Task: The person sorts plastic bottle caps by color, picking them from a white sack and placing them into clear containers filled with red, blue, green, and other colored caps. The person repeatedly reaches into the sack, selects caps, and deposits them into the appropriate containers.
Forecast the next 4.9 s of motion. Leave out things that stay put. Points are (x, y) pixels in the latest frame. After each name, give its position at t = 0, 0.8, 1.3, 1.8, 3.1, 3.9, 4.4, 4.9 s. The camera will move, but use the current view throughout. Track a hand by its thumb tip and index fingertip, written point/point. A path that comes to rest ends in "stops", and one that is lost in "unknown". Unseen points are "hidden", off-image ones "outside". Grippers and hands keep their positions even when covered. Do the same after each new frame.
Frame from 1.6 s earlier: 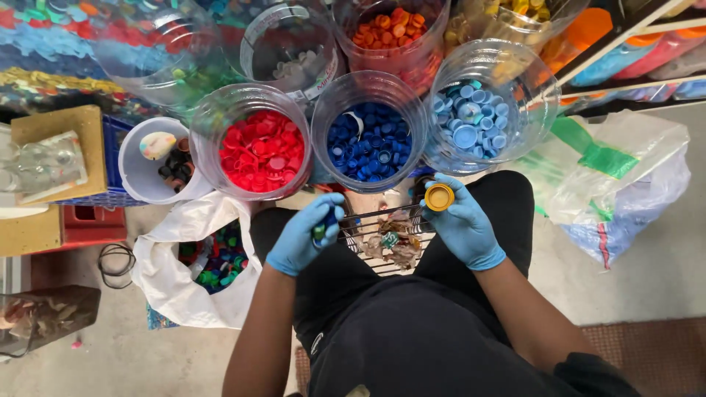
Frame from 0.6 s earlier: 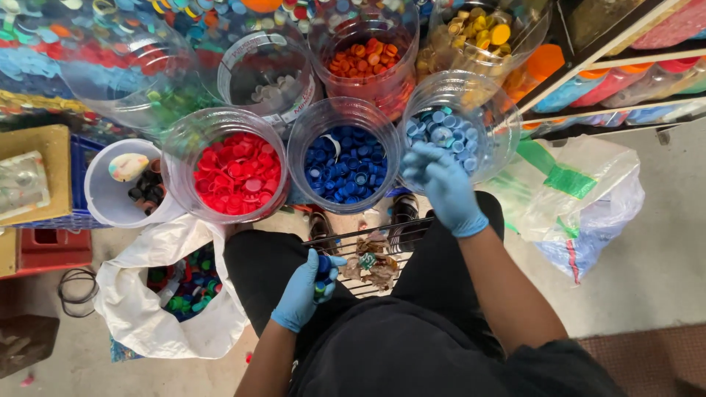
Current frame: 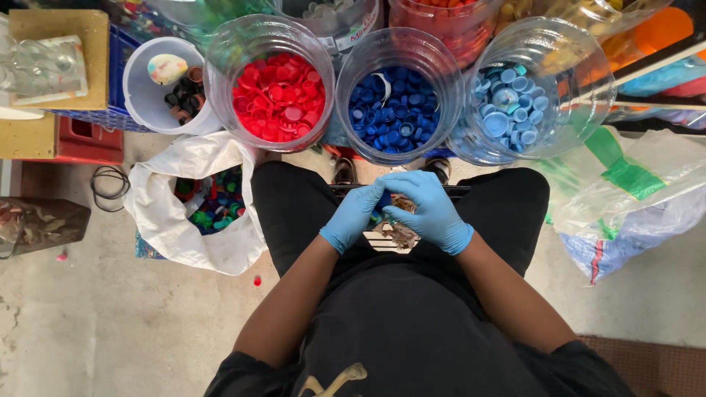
handful of blue and green caps: (381, 205) (372, 211) (371, 201) (360, 191) hidden hidden hidden hidden
blue cap with white liner: hidden (368, 223) (366, 219) (363, 217) hidden (436, 205) (495, 124) (413, 123)
left hand: (384, 181)/(387, 197) (369, 171)/(398, 180) (370, 178)/(391, 185) (357, 175)/(375, 175) (351, 118)/(357, 82) (391, 217)/(408, 189) (204, 191)/(206, 183) (257, 193)/(239, 186)
right hand: (378, 208)/(377, 176) (388, 206)/(375, 195) (392, 199)/(383, 188) (406, 166)/(397, 144) (413, 219)/(402, 204) (438, 184)/(412, 181) (521, 108)/(494, 83) (551, 182)/(522, 166)

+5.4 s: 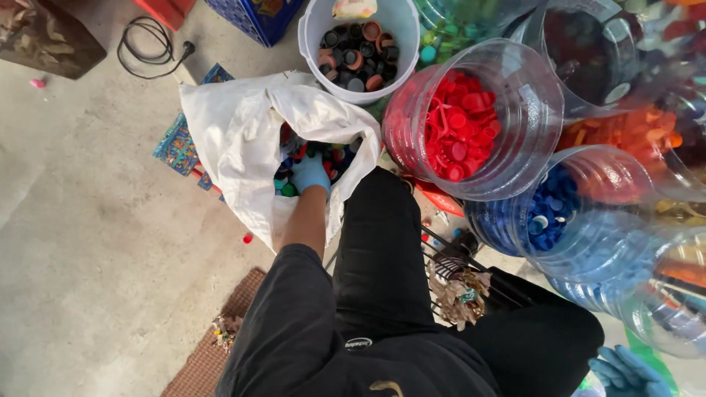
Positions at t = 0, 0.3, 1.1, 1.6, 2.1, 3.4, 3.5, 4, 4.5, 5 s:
handful of mixed-color caps: hidden hidden (318, 194) (490, 285) (510, 311) (466, 297) (468, 298) (497, 329) (500, 330) (487, 324)
red bottle cap: hidden hidden hidden hidden (568, 323) (692, 340) (649, 263) hidden hidden hidden
light blue bottle cap: hidden hidden hidden hidden hidden hidden hidden hidden (565, 351) outside
orange bottle cap: hidden hidden hidden (505, 281) hidden (474, 288) (476, 287) (513, 320) (649, 356) outside
green bottle cap: hidden hidden hidden hidden hidden (460, 307) (463, 309) (493, 338) (493, 341) (481, 336)
left hand: (324, 168)/(318, 154) (322, 172)/(322, 171) (329, 183)/(318, 180) (502, 295)/(509, 280) (540, 305)/(541, 299) (495, 272)/(498, 277) (494, 272)/(498, 277) (530, 301)/(530, 307) (524, 302)/(525, 314) (510, 294)/(512, 310)
right hand: (635, 361)/(621, 351) (624, 355)/(627, 364) (611, 374)/(589, 345) (544, 352)/(570, 330) (556, 323)/(579, 307) (660, 355)/outside (603, 316)/outside (512, 328)/(532, 316) (556, 353)/(577, 342) outside

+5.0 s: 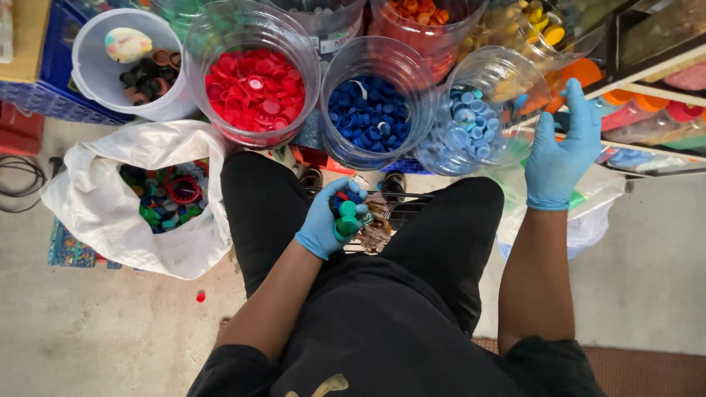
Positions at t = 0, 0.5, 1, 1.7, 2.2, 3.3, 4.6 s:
handful of mixed-color caps: (345, 214) (338, 215) (332, 215) (335, 205) (340, 203) (300, 203) (203, 196)
orange bottle cap: (555, 105) (560, 125) (473, 126) hidden hidden hidden hidden
left hand: (348, 180)/(354, 190) (340, 181)/(346, 189) (332, 182)/(343, 189) (330, 171)/(341, 177) (329, 172)/(342, 180) (290, 182)/(293, 186) (180, 169)/(182, 172)
right hand: (548, 115)/(570, 86) (551, 133)/(576, 113) (468, 130)/(493, 112) (371, 194)/(363, 167) (342, 224)/(325, 211) unknown

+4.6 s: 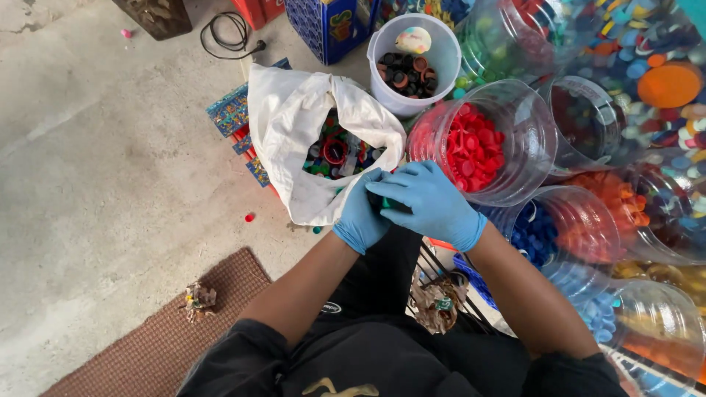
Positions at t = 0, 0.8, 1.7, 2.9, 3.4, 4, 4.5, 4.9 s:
handful of mixed-color caps: (382, 201) (382, 198) (379, 199) (417, 258) (424, 271) (338, 172) hidden hidden
dark blue bottle cap: hidden hidden hidden (563, 266) (582, 293) (550, 311) (520, 328) (513, 351)
left hand: (385, 170)/(389, 175) (380, 167)/(387, 174) (378, 175)/(384, 181) (427, 234)/(430, 242) (436, 250)/(441, 260) (335, 159)/(334, 158) (487, 320)/(509, 310) (511, 359)/(531, 345)
right hand: (380, 208)/(371, 187) (396, 192)/(386, 174) (475, 91)/(473, 68) (548, 265)/(573, 255) (594, 294)/(581, 285) (557, 350)/(550, 326) (535, 333)/(519, 303) (527, 347)/(512, 326)

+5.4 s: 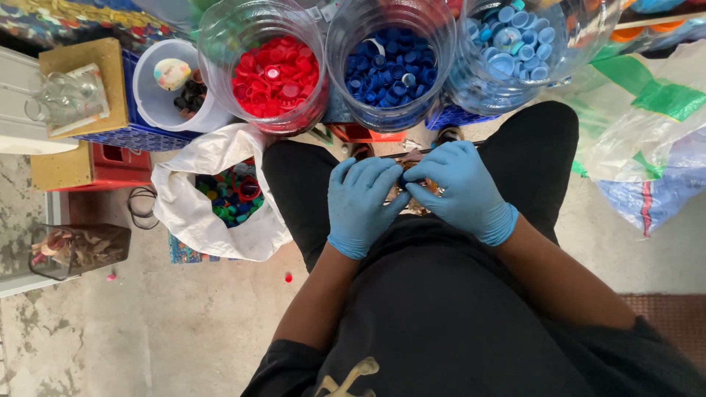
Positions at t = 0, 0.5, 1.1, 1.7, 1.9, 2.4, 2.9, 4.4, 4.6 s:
dark blue bottle cap: (402, 181) (401, 181) (401, 182) (406, 196) (405, 197) (401, 200) (401, 209) hidden (408, 198)
left hand: (411, 185)/(401, 168) (407, 185)/(408, 176) (411, 191)/(405, 166) (413, 205)/(409, 182) (415, 206)/(415, 189) (405, 195)/(410, 183) (404, 191)/(409, 194) (410, 178)/(411, 204) (406, 178)/(413, 204)
right hand: (404, 180)/(409, 179) (408, 183)/(413, 185) (415, 189)/(407, 185) (407, 198)/(412, 200) (414, 203)/(415, 205) (410, 195)/(407, 190) (400, 203)/(403, 202) (400, 208)/(404, 183) (404, 209)/(411, 177)

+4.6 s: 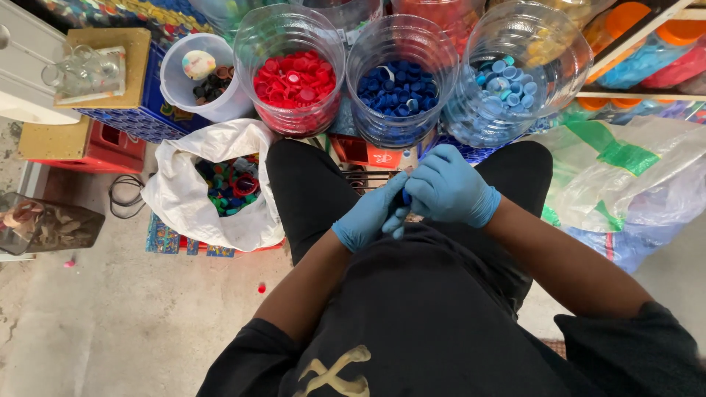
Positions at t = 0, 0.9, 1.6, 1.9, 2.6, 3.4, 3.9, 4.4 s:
dark blue bottle cap: (406, 196) (453, 64) hidden hidden hidden hidden hidden hidden
black bottle cap: (398, 201) (379, 181) hidden hidden hidden hidden hidden hidden
left hand: (406, 178)/(409, 203) (380, 158)/(379, 196) (171, 86)/(223, 80) (211, 157)/(221, 155) (262, 185)/(254, 180) (244, 202)/(230, 189) (253, 198)/(253, 197) (242, 187)/(241, 189)
right hand: (402, 203)/(411, 178) (457, 80)/(459, 56) (399, 184)/(389, 176) (397, 209)/(388, 177) (398, 211)/(385, 185) (403, 206)/(390, 181) (399, 198)/(389, 183) (414, 202)/(404, 188)

